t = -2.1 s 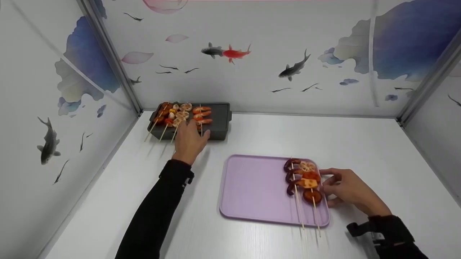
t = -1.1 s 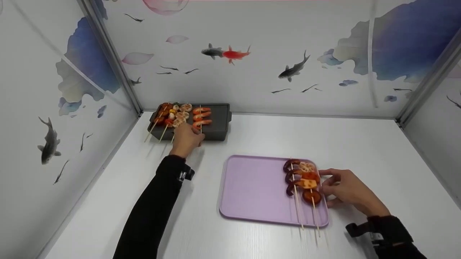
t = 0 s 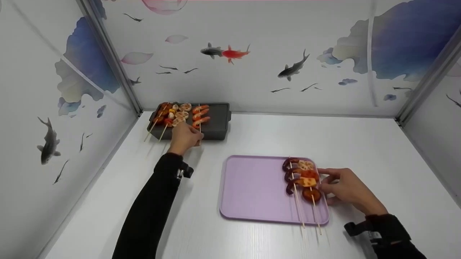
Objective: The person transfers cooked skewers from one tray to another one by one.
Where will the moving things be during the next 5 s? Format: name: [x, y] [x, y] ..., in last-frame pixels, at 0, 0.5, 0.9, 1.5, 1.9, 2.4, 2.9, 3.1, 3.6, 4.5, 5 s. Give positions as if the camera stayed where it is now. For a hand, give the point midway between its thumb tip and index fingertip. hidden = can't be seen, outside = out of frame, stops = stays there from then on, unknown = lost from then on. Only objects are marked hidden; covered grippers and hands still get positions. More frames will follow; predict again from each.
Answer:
shrimp skewer: [200, 116] [201, 115] [203, 114] [208, 116] [214, 120] [222, 126] [229, 135] [234, 138] [244, 144] [261, 160] [270, 167]
left hand: [206, 137] [206, 137] [207, 136] [211, 139] [217, 146] [224, 152] [231, 162] [235, 167] [245, 176] [264, 194] [272, 202]

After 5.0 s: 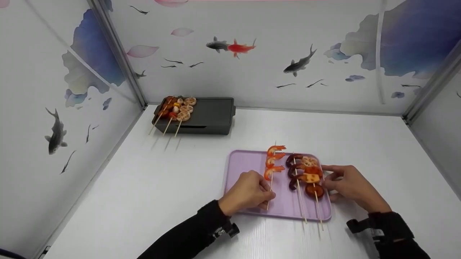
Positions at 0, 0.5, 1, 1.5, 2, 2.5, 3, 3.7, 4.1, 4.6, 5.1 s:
shrimp skewer: [274, 163] [278, 167] [281, 170] stops
left hand: [275, 197] [280, 202] [284, 204] [290, 206] [290, 207] [289, 207] [285, 199] [278, 180] [263, 169] [245, 154] [228, 143]

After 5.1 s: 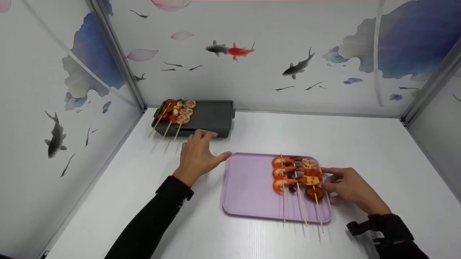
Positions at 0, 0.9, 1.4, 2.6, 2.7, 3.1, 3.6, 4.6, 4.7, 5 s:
lotus root skewer: [186, 112] [186, 112] [186, 112] [186, 112] [187, 112] [190, 113] [192, 114] [196, 113] stops
left hand: [227, 146] [199, 132] [191, 129] [184, 134] [184, 134] [184, 137] [185, 138] [189, 139] stops

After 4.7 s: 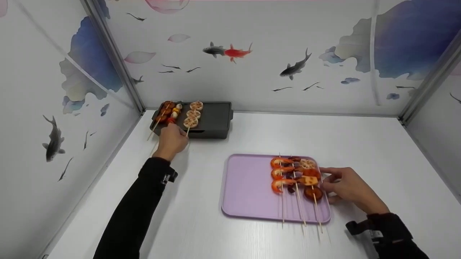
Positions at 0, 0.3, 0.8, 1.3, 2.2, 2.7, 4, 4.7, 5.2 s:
lotus root skewer: [194, 114] [194, 115] [199, 115] [202, 116] [218, 125] [227, 130] [247, 150] [258, 161] [263, 168]
left hand: [187, 141] [189, 142] [196, 142] [202, 145] [217, 155] [226, 163] [246, 186] [256, 199] [261, 207]

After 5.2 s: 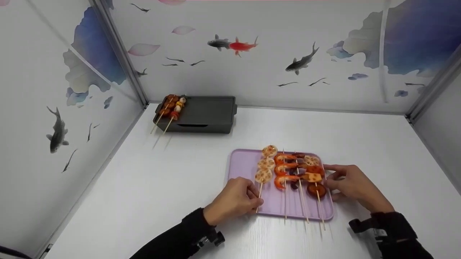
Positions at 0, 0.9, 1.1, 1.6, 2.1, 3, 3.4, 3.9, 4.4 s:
left hand: [264, 202] [272, 207] [272, 208] [272, 207] [268, 193] [248, 159] [237, 147] [225, 137] [207, 128]

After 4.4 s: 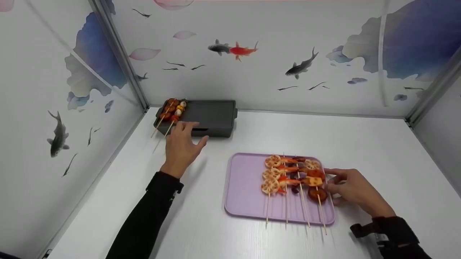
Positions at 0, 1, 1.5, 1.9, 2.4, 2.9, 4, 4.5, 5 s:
mushroom and pepper skewer: [179, 112] [179, 112] [179, 112] [179, 112] [179, 111] [179, 111] [182, 108] [186, 109] [191, 114]
left hand: [207, 132] [178, 126] [172, 129] [172, 130] [172, 133] [172, 136] [177, 137] [182, 138] [189, 143]

